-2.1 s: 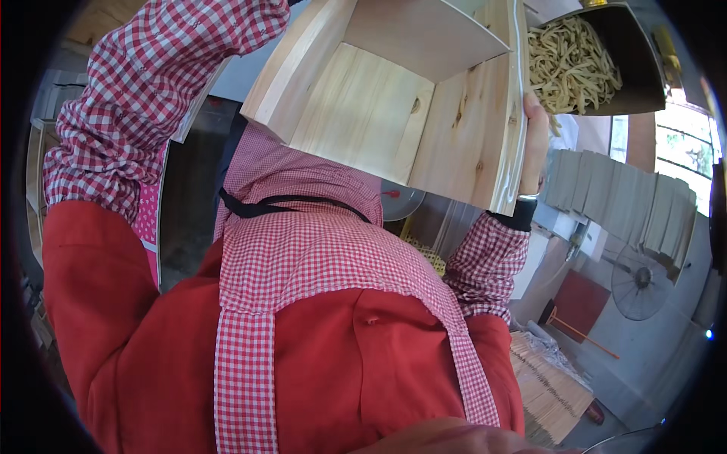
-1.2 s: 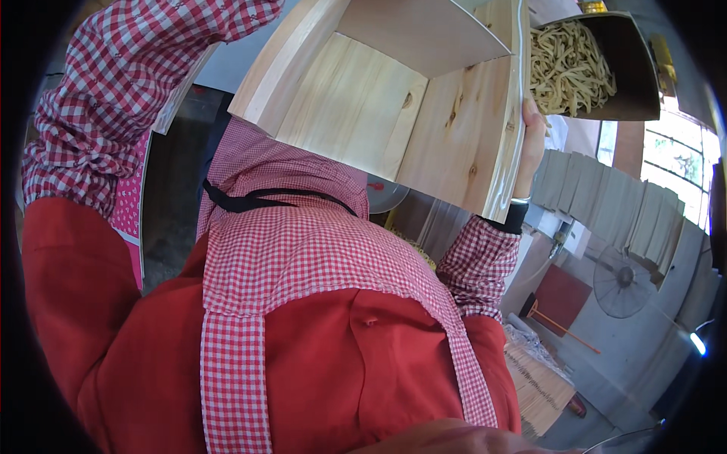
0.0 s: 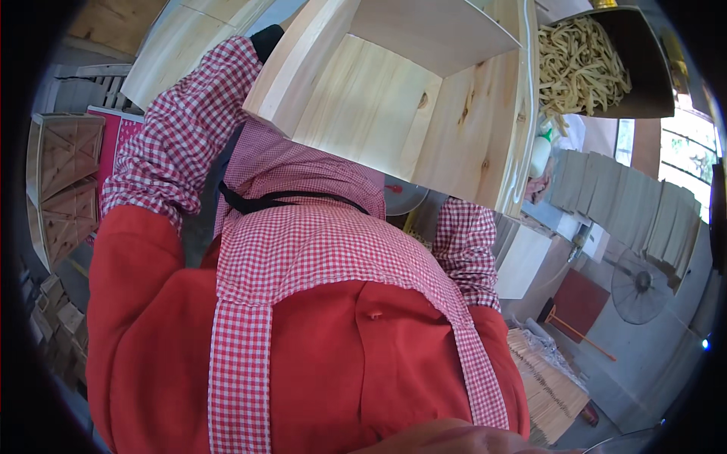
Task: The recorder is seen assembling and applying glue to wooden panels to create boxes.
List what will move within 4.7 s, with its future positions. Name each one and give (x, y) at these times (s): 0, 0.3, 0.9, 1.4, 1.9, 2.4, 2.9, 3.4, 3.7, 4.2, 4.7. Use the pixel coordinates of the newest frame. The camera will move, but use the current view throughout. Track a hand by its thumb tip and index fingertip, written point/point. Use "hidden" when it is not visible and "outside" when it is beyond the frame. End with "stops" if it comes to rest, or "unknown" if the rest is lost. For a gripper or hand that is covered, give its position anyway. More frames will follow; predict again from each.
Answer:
wooden box with plywood bottom: (398, 91) (390, 66) (419, 48) (343, 193) (343, 193) (371, 144) (410, 132) (459, 134) (473, 134) (481, 102) (480, 88)
framed wooden panel: (193, 40) (193, 40) (219, 23) outside outside (480, 14) (473, 30) (483, 54) (492, 71) (488, 73) (500, 57)
left hand: outside (320, 9)/(329, 10) (154, 92)/(172, 83) (138, 98)/(125, 45) (463, 142)/(525, 99) (328, 96)/(337, 26) (337, 88)/(355, 35) (344, 82)/(365, 36) (327, 86)/(349, 42) (296, 103)/(319, 44) (230, 104)/(246, 64)
right hand: (496, 121)/(485, 109) (489, 123)/(481, 109) (526, 180)/(516, 165) (485, 328)/(543, 347) (525, 155)/(537, 104) (504, 142)/(497, 93) (498, 136)/(488, 95) (496, 138)/(507, 114) (538, 207)/(577, 180) (545, 196)/(570, 172) (559, 94)/(561, 101)

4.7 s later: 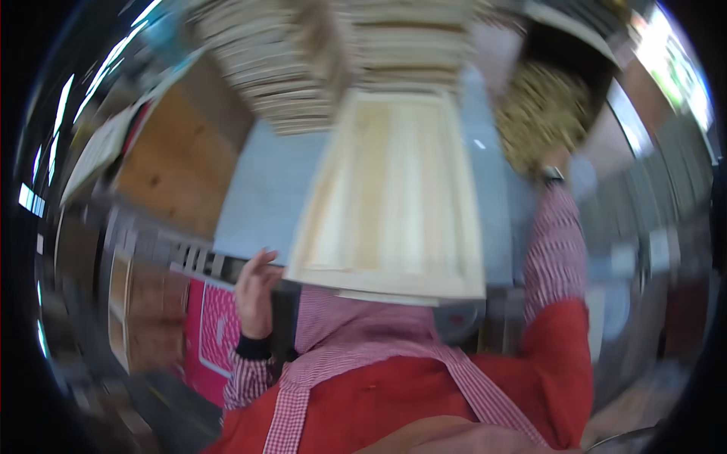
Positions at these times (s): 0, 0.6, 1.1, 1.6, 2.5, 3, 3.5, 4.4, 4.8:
wooden box with plywood bottom: (386, 210) (386, 210) (386, 210) (386, 210) (406, 232) (386, 228) (391, 219) (408, 225) (406, 217)
framed wooden panel: (392, 193) (392, 193) (392, 193) (392, 193) (407, 197) (384, 208) (390, 204) (405, 215) (409, 207)
wide tan rubber band: hidden (354, 318) (346, 371) (376, 326) (407, 214) (392, 232) (405, 192) (367, 162) (411, 188)
left hand: (255, 276)/(262, 250) (378, 296)/(358, 245) (352, 366)/(350, 330) (329, 344)/(307, 333) (336, 291)/(335, 273) (470, 297)/(496, 283) (487, 303)/(498, 293) (314, 286)/(315, 262) (303, 287)/(303, 257)
right hand: (539, 152)/(544, 156) (405, 267)/(396, 270) (403, 341)/(405, 340) (457, 335)/(458, 337) (477, 268)/(481, 264) (493, 265)/(489, 261) (483, 172)/(482, 173) (388, 133)/(398, 129) (511, 144)/(518, 145)

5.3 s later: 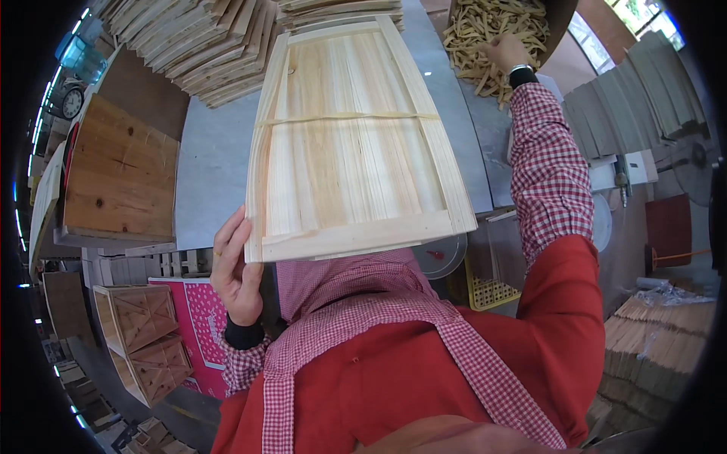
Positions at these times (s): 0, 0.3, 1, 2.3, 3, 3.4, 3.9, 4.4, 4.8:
wooden box with plywood bottom: (352, 153) (358, 167) (358, 167) (358, 167) (383, 136) (356, 109) (335, 115) (308, 116) (323, 87)
framed wooden panel: (350, 142) (345, 148) (345, 148) (345, 148) (380, 112) (360, 121) (338, 156) (312, 161) (327, 138)
wide tan rubber band: (346, 117) (346, 117) (346, 117) (346, 117) (346, 117) (355, 150) (339, 198) (323, 198) (328, 176)
wide tan rubber band: hidden (499, 17) (356, 313) (371, 186) hidden hidden hidden hidden hidden
left hand: (258, 258)/(245, 221) (252, 262)/(214, 206) (298, 368)/(274, 354) (260, 239)/(260, 219) (332, 67)/(328, 80) (259, 34)/(258, 56) (269, 120)/(257, 110) (255, 140)/(242, 127) (203, 133)/(126, 111)
right hand: (479, 49)/(492, 52) (494, 17)/(506, 17) (413, 339)/(436, 319) (494, 200)/(490, 182) (412, 52)/(420, 45) (442, 12)/(451, 2) (418, 109)/(453, 71) (398, 111)/(427, 75) (406, 123)/(404, 115)

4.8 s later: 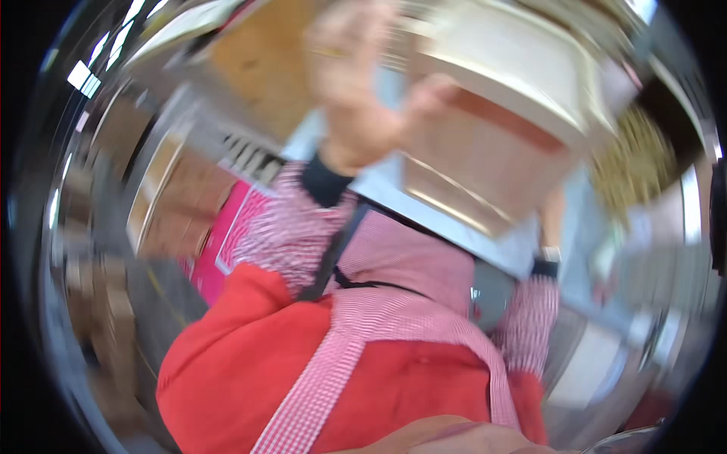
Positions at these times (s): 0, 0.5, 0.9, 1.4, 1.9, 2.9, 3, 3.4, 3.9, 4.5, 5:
wooden box with plywood bottom: (500, 119) (620, 234) (549, 159) (522, 134) (521, 65) (523, 103) (522, 102) (511, 93) (513, 98) (489, 63) (485, 94)
framed wooden panel: (483, 159) (601, 235) (537, 194) (505, 179) (502, 49) hidden hidden hidden hidden hidden hidden
wide tan rubber band: (460, 187) (576, 256) (519, 216) (489, 204) hidden hidden hidden hidden hidden hidden hidden
left hand: (463, 84)/(424, 15) (633, 193)/(662, 166) (590, 145)/(609, 114) (428, 60)/(427, 35) (422, 40)/(427, 33) (484, 17)/(496, 32) (482, 16)/(496, 31) (471, 13)/(486, 28) (471, 10)/(487, 28) (385, 17)/(410, 27) outside/(431, 8)
right hand: (542, 189)/(543, 183) (553, 167)/(547, 169) (580, 197)/(582, 189) (609, 138)/(616, 138) (630, 142)/(634, 147) (605, 79)/(602, 95) (602, 78)/(599, 93) (591, 73)/(589, 89) (594, 71)/(591, 84) (589, 83)/(582, 91) (583, 70)/(579, 82)

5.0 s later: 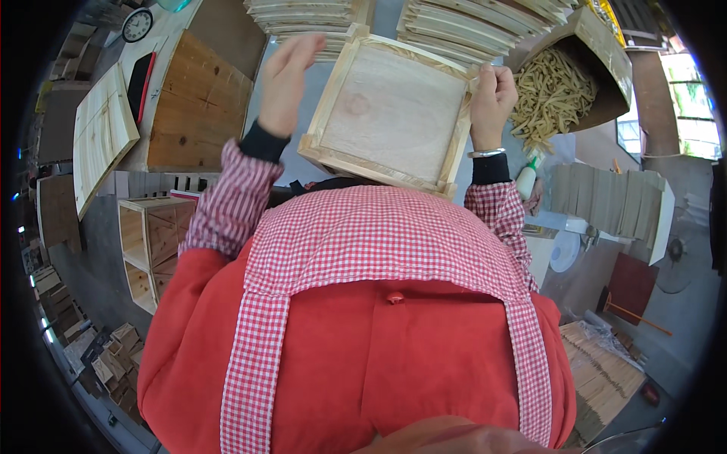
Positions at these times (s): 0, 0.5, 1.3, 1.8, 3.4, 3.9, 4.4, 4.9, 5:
wooden box with plywood bottom: (392, 113) (403, 113) (373, 113) (368, 117) (369, 132) stops
wide tan rubber band: hidden hidden hidden hidden (414, 52) (466, 67) (513, 85) (542, 90) (452, 81)
left hand: (306, 42)/(324, 39) (355, 25)/(371, 34) (313, 26)/(332, 32) (313, 29)/(328, 36) (454, 29)/(470, 12) (426, 82)/(435, 89) (455, 67)/(468, 36) (504, 112)/(496, 113) (485, 92)/(475, 94)
right hand: (485, 64)/(480, 75) (488, 62)/(484, 69) (462, 52)/(461, 50) (508, 112)/(509, 107) (437, 10)/outside (565, 15)/(572, 9) (592, 49)/(583, 47) (634, 65)/(627, 56) (624, 92)/(622, 88)

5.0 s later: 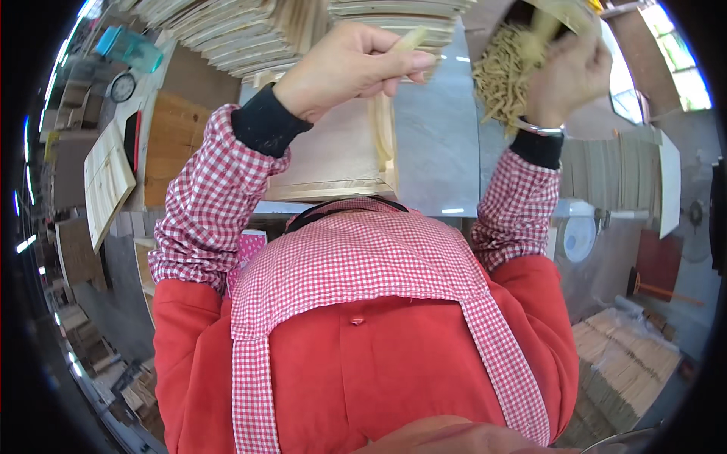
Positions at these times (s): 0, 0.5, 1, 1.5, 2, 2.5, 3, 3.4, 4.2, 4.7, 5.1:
wooden box with plywood bottom: (335, 142) (335, 142) (335, 142) (335, 142) (335, 142) (335, 142) (339, 137) (336, 152) (339, 136) (332, 123) (363, 141)
wide tan rubber band: (392, 79) (367, 41) (371, 91) (303, 114) (330, 88) (341, 151) (417, 99) (427, 146) (412, 186) (329, 188) hidden
left hand: (422, 81)/(419, 86) (378, 69)/(365, 78) (377, 121)/(369, 105) (280, 125)/(265, 127) (265, 105)/(250, 110) (280, 189)/(264, 168) (278, 184)/(274, 160) (361, 180)/(352, 154) (371, 173)/(362, 154) (264, 57)/(280, 54) (290, 118)/(308, 116)
right hand: (581, 45)/(579, 42) (514, 30)/(522, 26) (379, 114)/(371, 79) (391, 141)/(404, 134) (429, 78)/(453, 84) (425, 183)/(443, 160) (418, 181)/(425, 163) (442, 142)/(448, 126) (423, 204)/(419, 191) (378, 189)/(377, 189) (426, 130)/(426, 121)

